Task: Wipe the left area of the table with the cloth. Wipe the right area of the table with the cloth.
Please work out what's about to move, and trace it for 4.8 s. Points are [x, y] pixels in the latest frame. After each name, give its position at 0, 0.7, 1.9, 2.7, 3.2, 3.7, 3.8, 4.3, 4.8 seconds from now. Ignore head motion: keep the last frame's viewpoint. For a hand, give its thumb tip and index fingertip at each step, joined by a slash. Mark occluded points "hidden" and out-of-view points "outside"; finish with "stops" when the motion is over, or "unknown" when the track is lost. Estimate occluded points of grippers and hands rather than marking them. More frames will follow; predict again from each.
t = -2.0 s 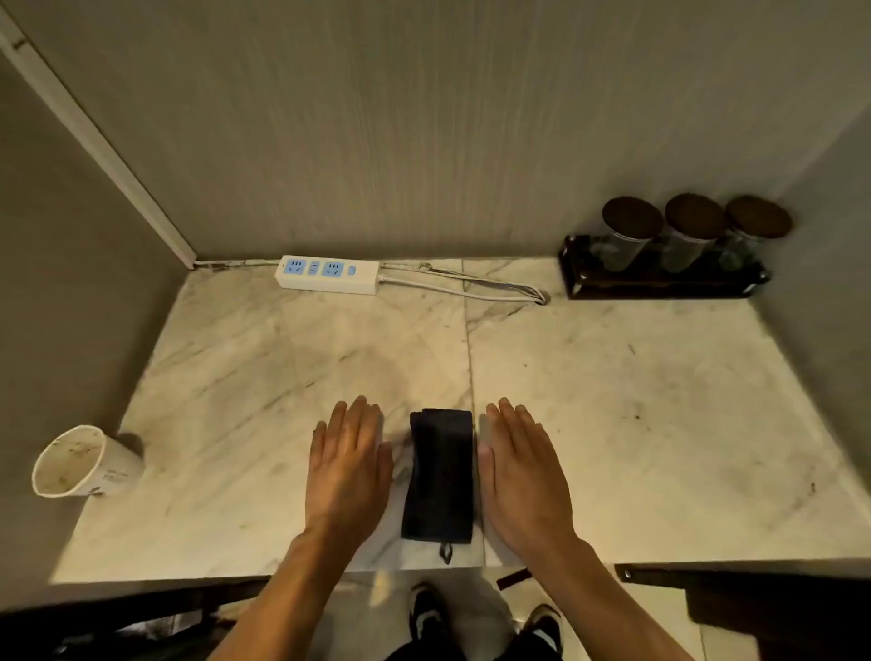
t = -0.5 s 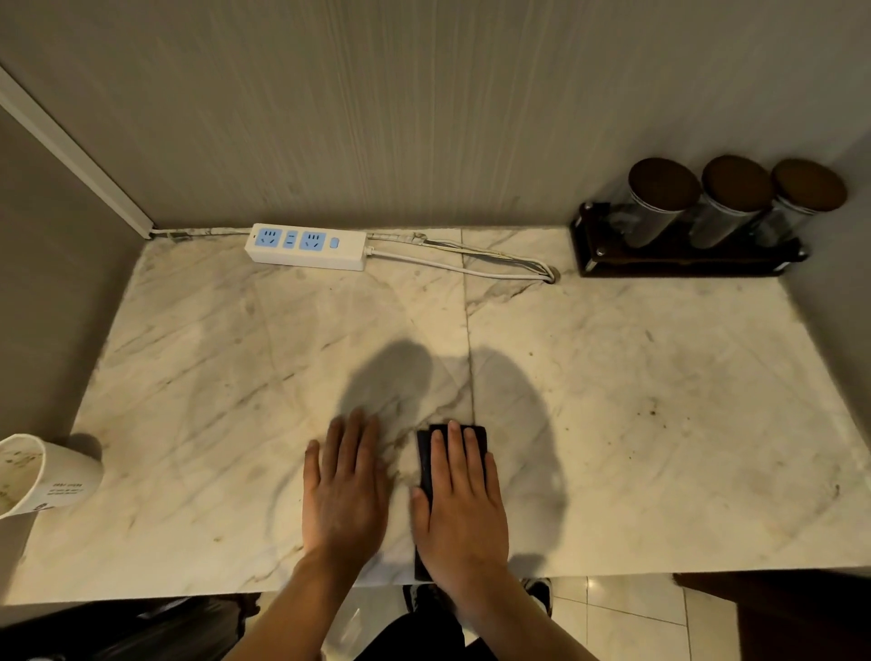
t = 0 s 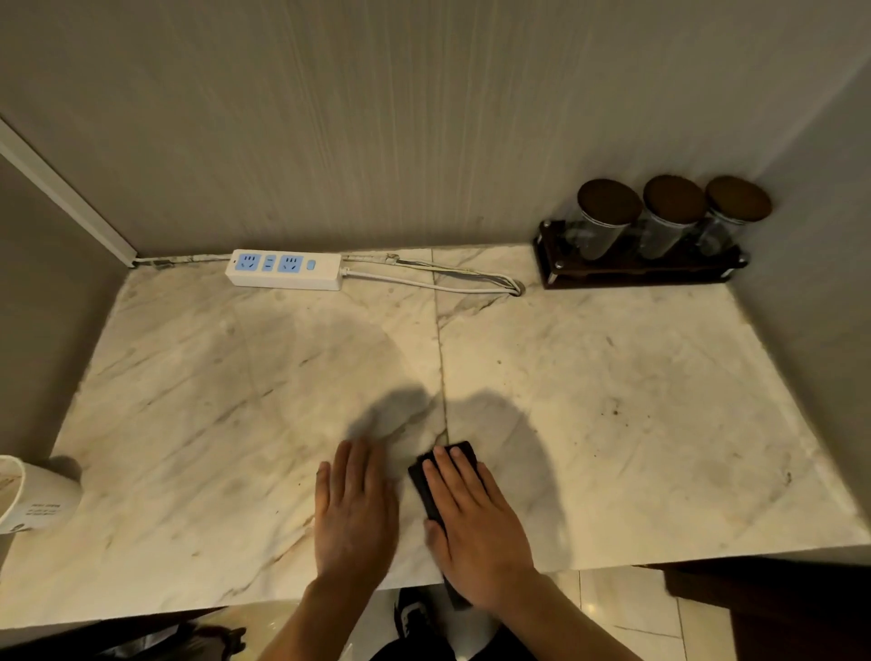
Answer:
black folded cloth: [460, 521] [487, 502] [467, 349] [495, 356] [508, 397] [518, 464] [520, 475] [546, 502] [563, 484]
left hand: [389, 483]/[372, 455] [419, 466]/[402, 445] [423, 451]/[405, 416] [426, 458]/[406, 421] [426, 457]/[408, 426] [424, 461]/[404, 428] [425, 460]/[406, 428] [454, 450]/[436, 420] [479, 444]/[459, 415]
right hand: [430, 518]/[434, 462] [460, 514]/[447, 454] [449, 349]/[450, 310] [477, 341]/[515, 316] [489, 383]/[527, 360] [497, 447]/[538, 415] [499, 456]/[538, 423] [516, 496]/[528, 442] [538, 494]/[522, 437]

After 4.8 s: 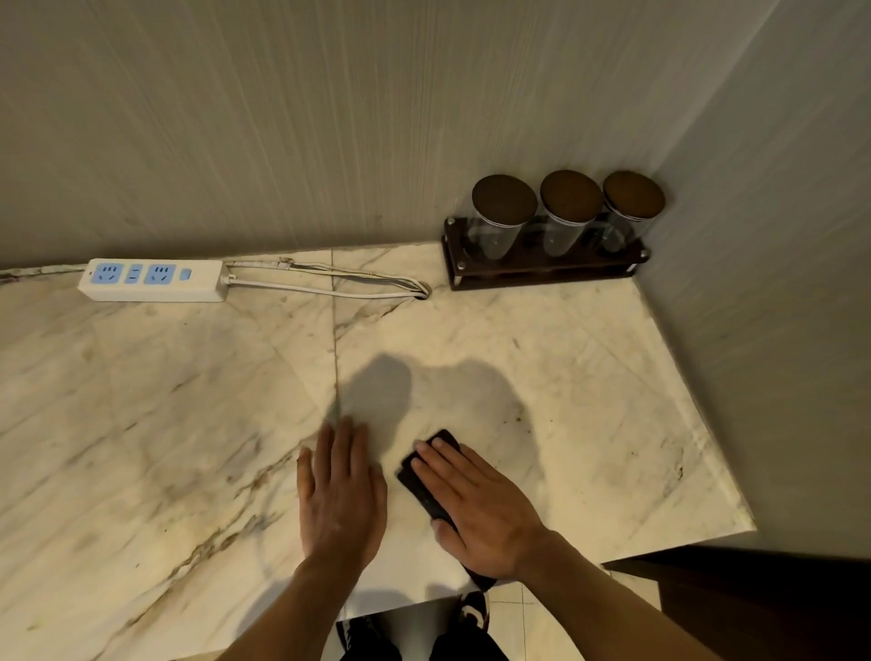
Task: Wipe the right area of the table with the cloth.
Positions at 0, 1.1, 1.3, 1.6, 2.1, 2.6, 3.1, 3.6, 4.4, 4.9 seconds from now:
black folded cloth: [456, 504] [432, 371] [441, 352] [453, 346] [466, 367] [481, 431] [490, 496] [537, 512] [524, 399] [519, 350]
left hand: [373, 467]/[355, 434] [373, 464]/[357, 430] [372, 467]/[357, 430] [372, 467]/[356, 431] [373, 465]/[356, 430] [371, 466]/[357, 431] [376, 466]/[356, 426] [430, 470]/[405, 434] [438, 473]/[407, 437] [438, 465]/[406, 438]
right hand: [434, 515]/[419, 455] [411, 372]/[409, 325] [419, 341]/[431, 298] [436, 329]/[463, 296] [452, 350]/[489, 326] [467, 413]/[500, 387] [473, 484]/[499, 439] [514, 520]/[497, 459] [503, 406]/[486, 359] [496, 341]/[499, 299]

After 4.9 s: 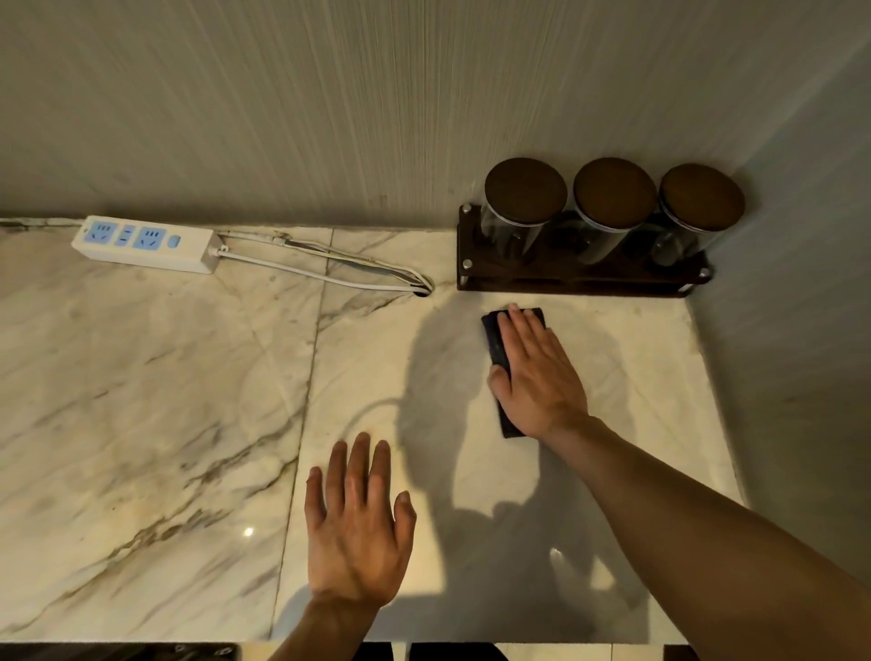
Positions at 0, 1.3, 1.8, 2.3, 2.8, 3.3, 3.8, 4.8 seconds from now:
black folded cloth: [521, 371] [552, 532] [578, 576] [588, 479] [587, 380] [613, 353] [642, 396] [686, 559]
left hand: [399, 491]/[375, 451] [401, 494]/[378, 443] [453, 497]/[438, 445] [460, 493]/[441, 442] stops
right hand: [496, 357]/[508, 308] [537, 510]/[589, 478] [552, 568]/[559, 499] [563, 481]/[556, 417] [565, 368]/[580, 319] [600, 332]/[643, 306] [624, 372]/[683, 354] [681, 540]/[741, 526]

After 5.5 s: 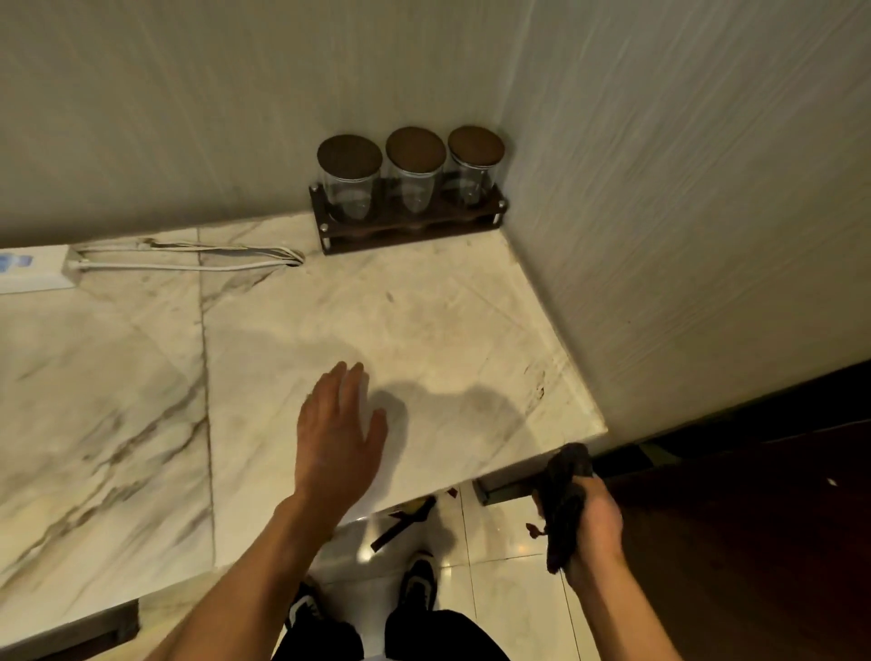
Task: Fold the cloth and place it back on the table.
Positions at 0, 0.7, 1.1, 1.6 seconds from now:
black folded cloth: [562, 504] [394, 527] [187, 484] [144, 474]
left hand: [380, 407]/[359, 369] [324, 477]/[325, 467] [111, 515]/[115, 481] [114, 523]/[103, 525]
right hand: [572, 477]/[567, 460] [416, 456]/[365, 490] [246, 474]/[228, 451] [173, 415]/[143, 406]

